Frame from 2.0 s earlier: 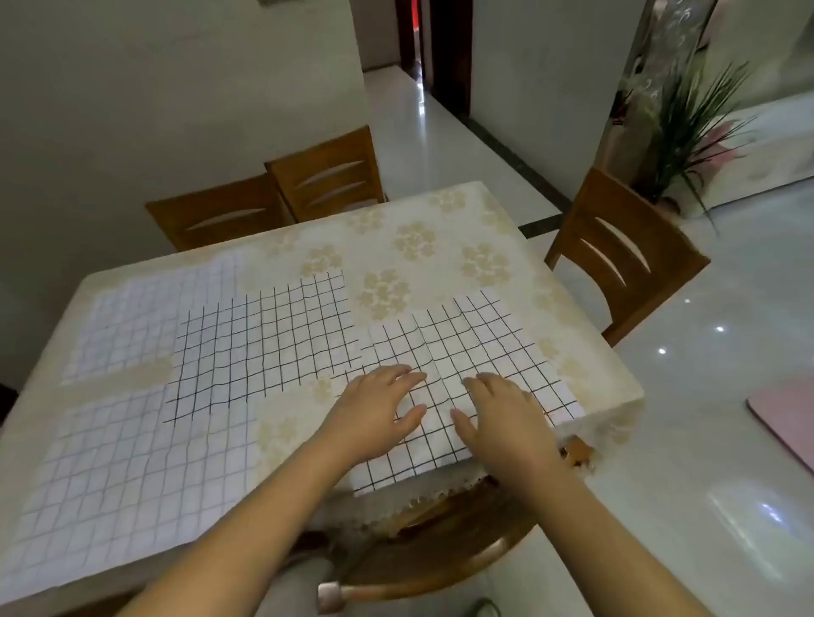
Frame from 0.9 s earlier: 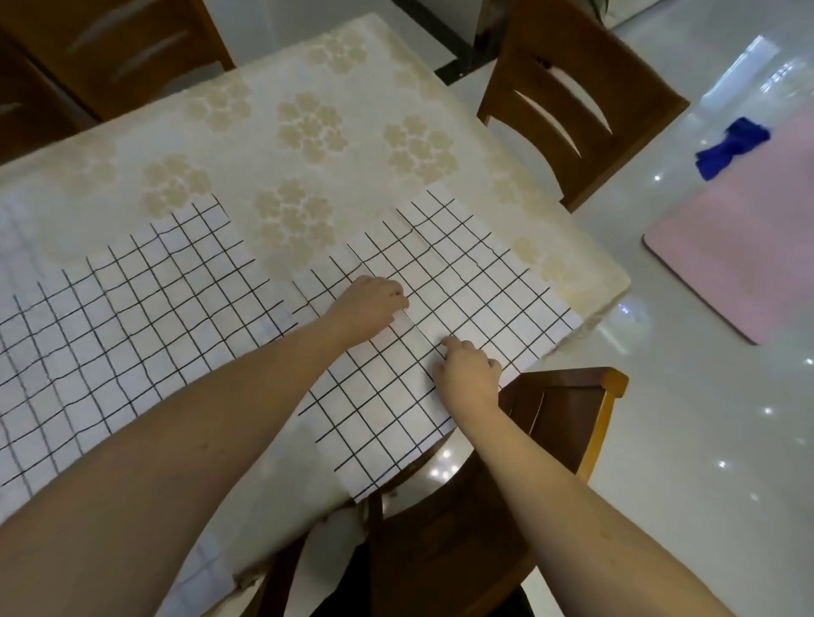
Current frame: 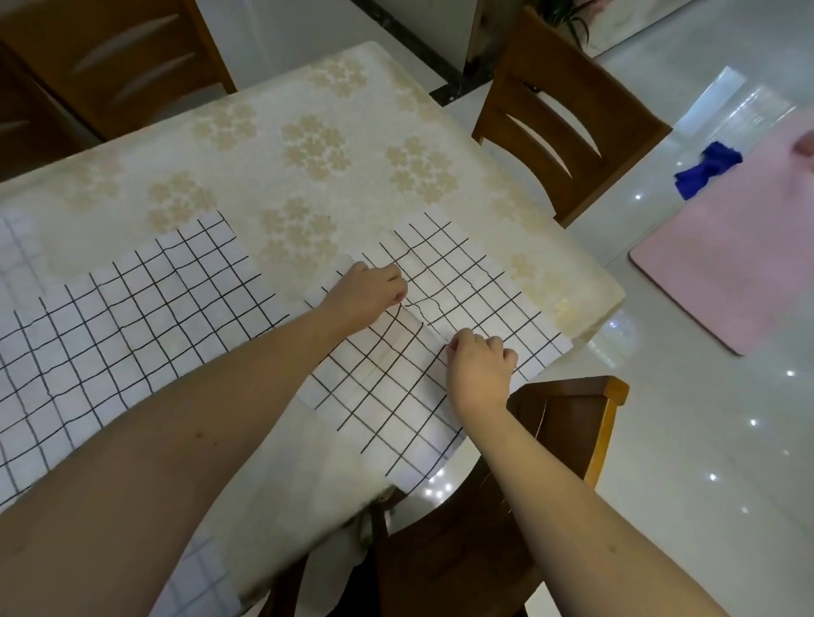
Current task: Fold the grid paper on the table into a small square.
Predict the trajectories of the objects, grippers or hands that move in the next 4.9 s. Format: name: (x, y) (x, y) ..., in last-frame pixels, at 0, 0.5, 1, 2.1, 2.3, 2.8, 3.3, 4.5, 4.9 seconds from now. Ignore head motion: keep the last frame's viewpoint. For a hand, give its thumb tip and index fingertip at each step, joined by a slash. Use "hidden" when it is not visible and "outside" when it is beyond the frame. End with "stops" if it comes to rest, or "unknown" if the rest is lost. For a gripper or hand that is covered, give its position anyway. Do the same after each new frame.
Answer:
white paper with black grid: (427, 328) (415, 310) (337, 326) (352, 358) (354, 354) (360, 359) (383, 384) (394, 391) (390, 395)
left hand: (387, 295)/(393, 299) (395, 226)/(399, 217) (269, 334)/(279, 329) (252, 358)/(255, 360) (250, 338)/(253, 339) (265, 354)/(262, 350) (319, 420)/(325, 418) (358, 382)/(356, 354) (357, 352)/(342, 353)
right hand: (463, 351)/(460, 345) (487, 303)/(479, 295) (383, 410)/(358, 393) (377, 453)/(371, 416) (379, 450)/(371, 414) (383, 448)/(369, 410) (391, 437)/(389, 404) (433, 442)/(429, 411) (436, 430)/(444, 406)

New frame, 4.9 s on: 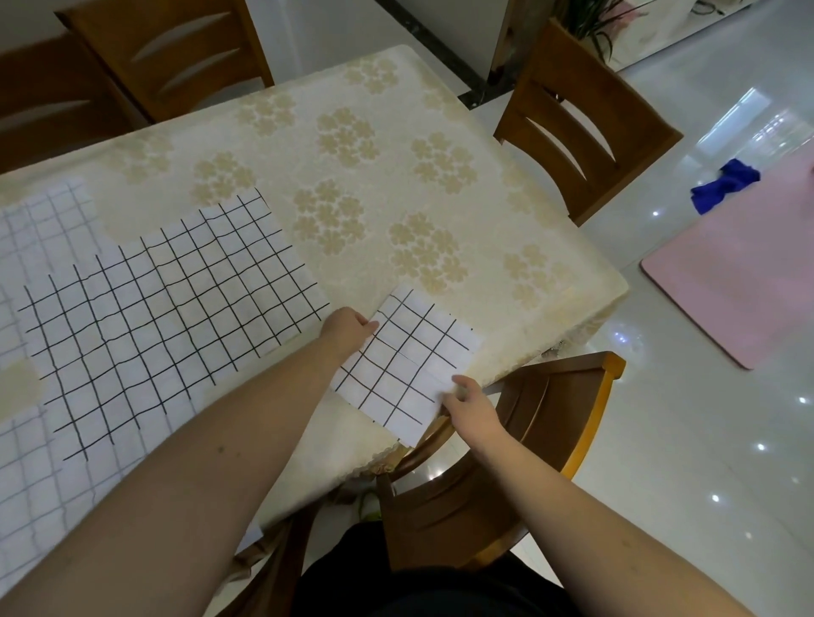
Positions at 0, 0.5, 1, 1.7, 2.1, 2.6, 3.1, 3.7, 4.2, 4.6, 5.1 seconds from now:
white paper with black grid: (404, 361) (380, 365) (346, 357) (354, 364) (364, 391) (360, 395) (359, 400) (369, 401) (359, 390) (382, 389) (503, 444)
left hand: (376, 321)/(362, 322) (343, 337)/(334, 335) (305, 365)/(301, 358) (308, 372)/(310, 362) (299, 394)/(314, 396) (316, 425)/(320, 402) (311, 397)/(314, 373) (312, 384)/(310, 384) (298, 372)/(303, 366) (324, 389)/(334, 387) (433, 422)/(448, 414)
right hand: (445, 392)/(453, 374) (449, 384)/(452, 368) (388, 398)/(381, 375) (386, 416)/(382, 383) (439, 394)/(436, 369) (401, 369)/(421, 343) (375, 376)/(379, 356) (402, 384)/(398, 364) (395, 358)/(391, 369) (429, 364)/(422, 364) (559, 455)/(556, 430)

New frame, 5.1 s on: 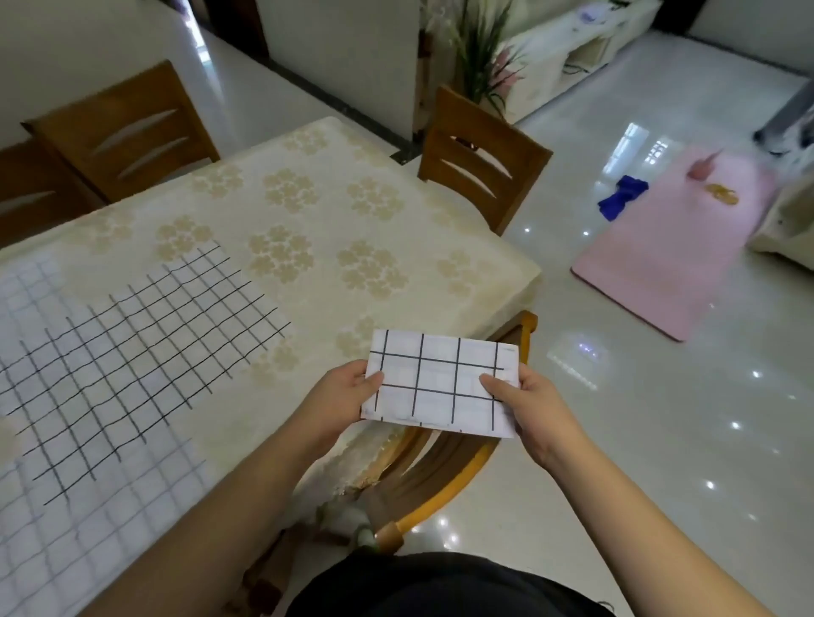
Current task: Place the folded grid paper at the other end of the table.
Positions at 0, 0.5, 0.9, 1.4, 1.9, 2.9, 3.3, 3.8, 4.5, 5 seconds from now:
white paper with black grid: (440, 382) (647, 456) (745, 481) (723, 390) (706, 257) (696, 131) (644, 79) (608, 55) (597, 18) (538, 13)
left hand: (381, 374)/(392, 367) (588, 413)/(594, 418) (675, 429)/(671, 436) (673, 352)/(661, 342) (657, 228)/(657, 219) (668, 115)/(656, 111) (616, 67)/(607, 62) (587, 45)/(577, 43) (579, 13)/(569, 10) (521, 12)/(512, 5)
right hand: (483, 379)/(480, 364) (705, 469)/(700, 451) outside (776, 395)/(781, 379) (748, 266)/(753, 241) (726, 127)/(722, 114) (672, 75)/(668, 64) (626, 49)/(622, 40) (611, 11)/(604, 4) (548, 7)/outside

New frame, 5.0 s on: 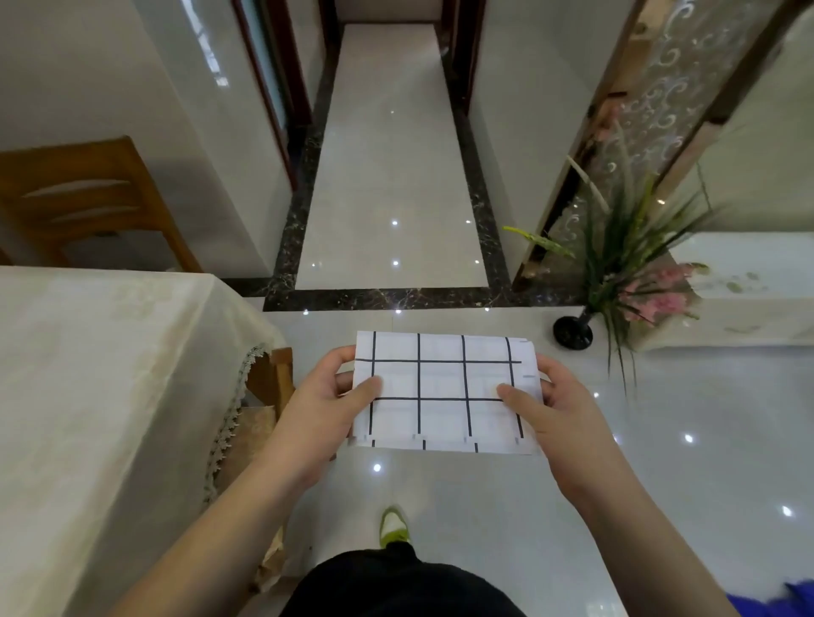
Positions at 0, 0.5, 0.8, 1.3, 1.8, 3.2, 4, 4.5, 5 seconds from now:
white paper with black grid: (445, 391) (381, 273) (362, 226) (303, 199) (210, 220) (153, 325) (152, 331) stops
left hand: (378, 374)/(376, 345) (322, 264)/(315, 244) (305, 219)/(304, 210) (257, 205)/(253, 202) (157, 237)/(150, 237) (109, 353)/(108, 363) (147, 329)/(111, 339) (153, 334)/(106, 357) (134, 287)/(104, 319)
right hand: (501, 385)/(511, 352) (420, 256)/(425, 232) (393, 203)/(396, 186) (326, 165)/(321, 152) (224, 184)/(214, 176) (162, 280)/(160, 284) (145, 310)/(139, 307) (148, 303)/(123, 292) (144, 276)/(119, 273)

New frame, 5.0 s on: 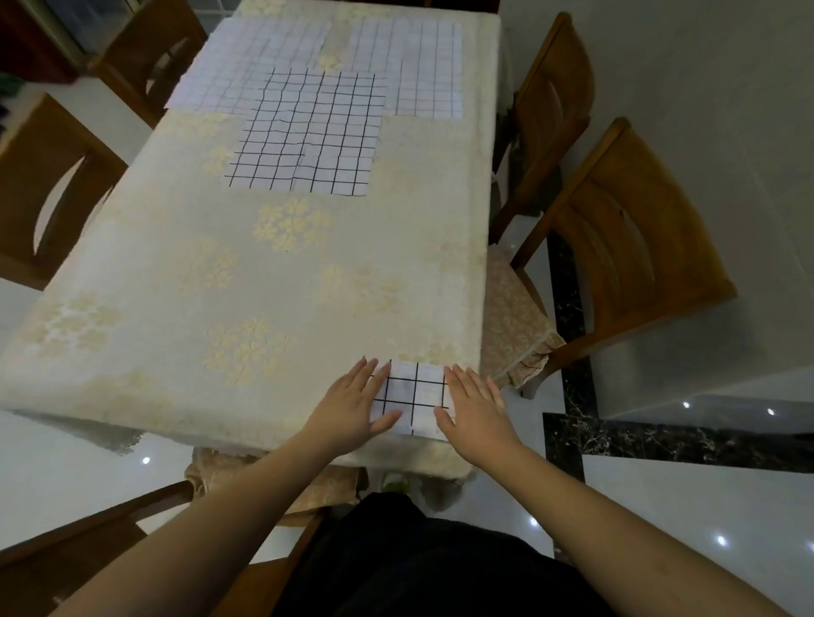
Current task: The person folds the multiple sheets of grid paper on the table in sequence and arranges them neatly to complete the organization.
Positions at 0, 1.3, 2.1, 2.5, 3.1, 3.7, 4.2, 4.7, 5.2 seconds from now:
left hand: (402, 408)/(385, 362) outside outside outside outside outside outside outside outside
right hand: (437, 401)/(448, 361) outside outside outside outside outside outside outside outside

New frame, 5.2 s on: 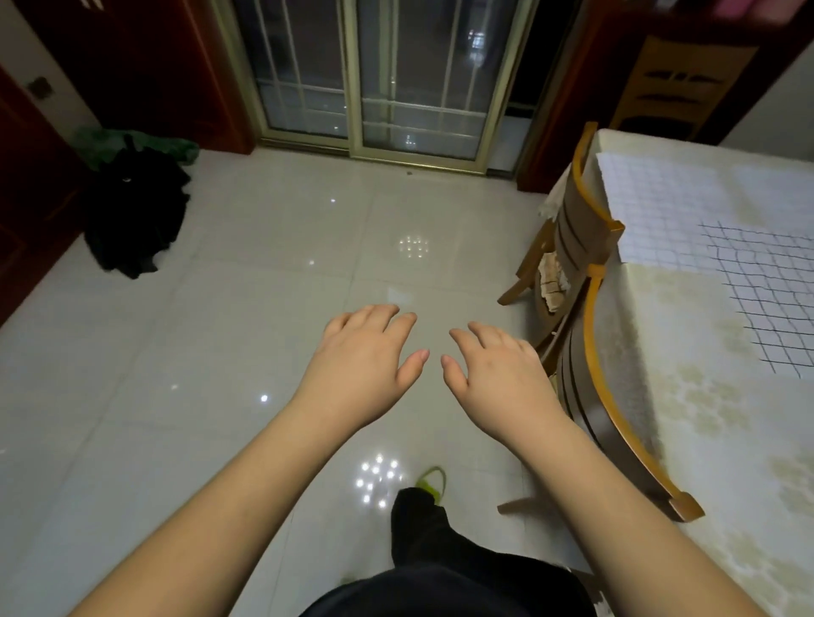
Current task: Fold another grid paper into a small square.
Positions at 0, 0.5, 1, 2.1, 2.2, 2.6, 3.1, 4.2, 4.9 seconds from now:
white paper with light blue grid: (668, 210) (668, 210) (668, 210) (668, 210) (668, 210) (668, 210) (668, 210) (661, 173) (668, 168)
left hand: (424, 351)/(404, 323) (519, 209)/(503, 204) (538, 136)/(540, 134) (655, 132)/(666, 134) (662, 131)/(672, 134) (665, 143)/(673, 150) (641, 164)/(658, 168) (649, 131)/(660, 136) (679, 138)/(702, 140)
right hand: (446, 354)/(453, 326) (530, 214)/(535, 205) (550, 148)/(560, 150) (665, 141)/(676, 151) (668, 143)/(680, 154) (672, 151)/(684, 164) (642, 183)/(658, 195) (630, 173)/(648, 187) (655, 168)/(656, 183)

